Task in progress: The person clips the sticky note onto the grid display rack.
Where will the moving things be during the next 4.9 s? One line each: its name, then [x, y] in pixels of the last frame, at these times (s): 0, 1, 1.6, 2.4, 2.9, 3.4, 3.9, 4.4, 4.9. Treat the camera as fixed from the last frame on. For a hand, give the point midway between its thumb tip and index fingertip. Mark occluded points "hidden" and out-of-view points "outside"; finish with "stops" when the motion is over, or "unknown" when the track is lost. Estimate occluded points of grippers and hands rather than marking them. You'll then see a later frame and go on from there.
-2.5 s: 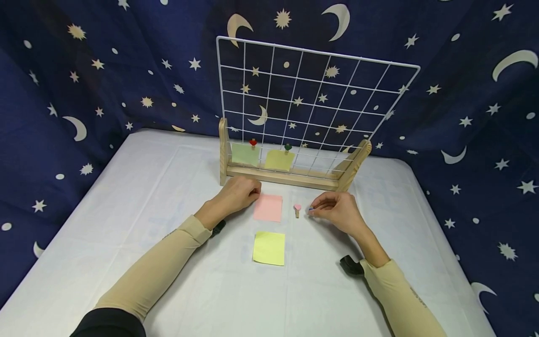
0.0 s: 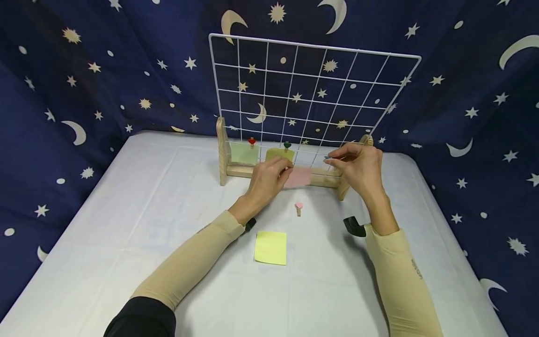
pink sticky note: [297, 178] [308, 167] [311, 165] stops
left hand: [301, 169] [310, 157] [312, 155] [312, 153] [310, 152] [306, 148] [307, 150] [305, 152] [300, 165]
right hand: [338, 157] [339, 152] [333, 153] [332, 150] [332, 149] [332, 149] [336, 141] [323, 153] [315, 176]

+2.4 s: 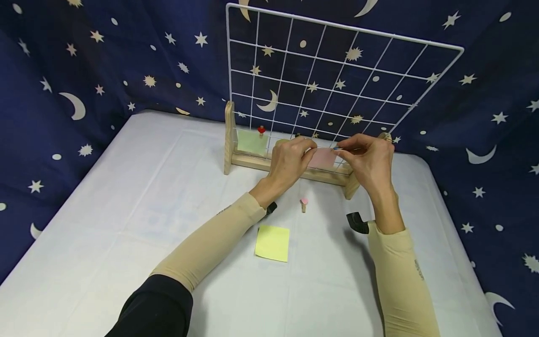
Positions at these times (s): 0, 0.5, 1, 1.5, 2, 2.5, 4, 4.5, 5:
left hand: [325, 149] [324, 147] [320, 142] [321, 144] [319, 147] [312, 160] [275, 214] [275, 228] [273, 229]
right hand: [348, 147] [348, 146] [348, 145] [354, 137] [338, 149] [327, 173] [326, 204] stops

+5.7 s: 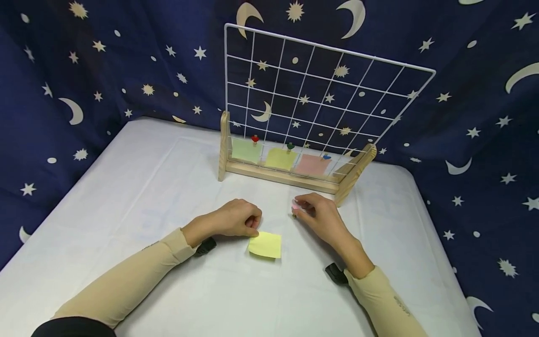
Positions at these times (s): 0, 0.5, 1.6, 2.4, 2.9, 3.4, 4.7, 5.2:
yellow sticky note: [265, 245] [265, 246] hidden [265, 249] [265, 243] [269, 227] [275, 166] [274, 154]
small wooden clip with pink top: [295, 210] [295, 213] [295, 214] [295, 211] [301, 192] [303, 177] [293, 147] [295, 137]
right hand: [304, 206] [302, 210] [303, 214] [304, 211] [310, 191] [313, 176] [306, 146] [307, 136]

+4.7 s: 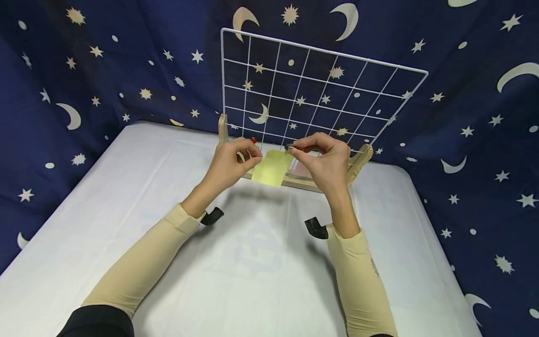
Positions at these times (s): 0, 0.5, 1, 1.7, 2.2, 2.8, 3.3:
yellow sticky note: [272, 168] [271, 156] [271, 146] [274, 137] [273, 134] stops
small wooden clip with pink top: [290, 148] [292, 138] [293, 130] [294, 123] stops
left hand: [269, 159] [270, 142] [268, 133] [270, 122] [270, 119] stops
right hand: [303, 147] [303, 137] [306, 130] [305, 122] [305, 119] [304, 115] [304, 114]

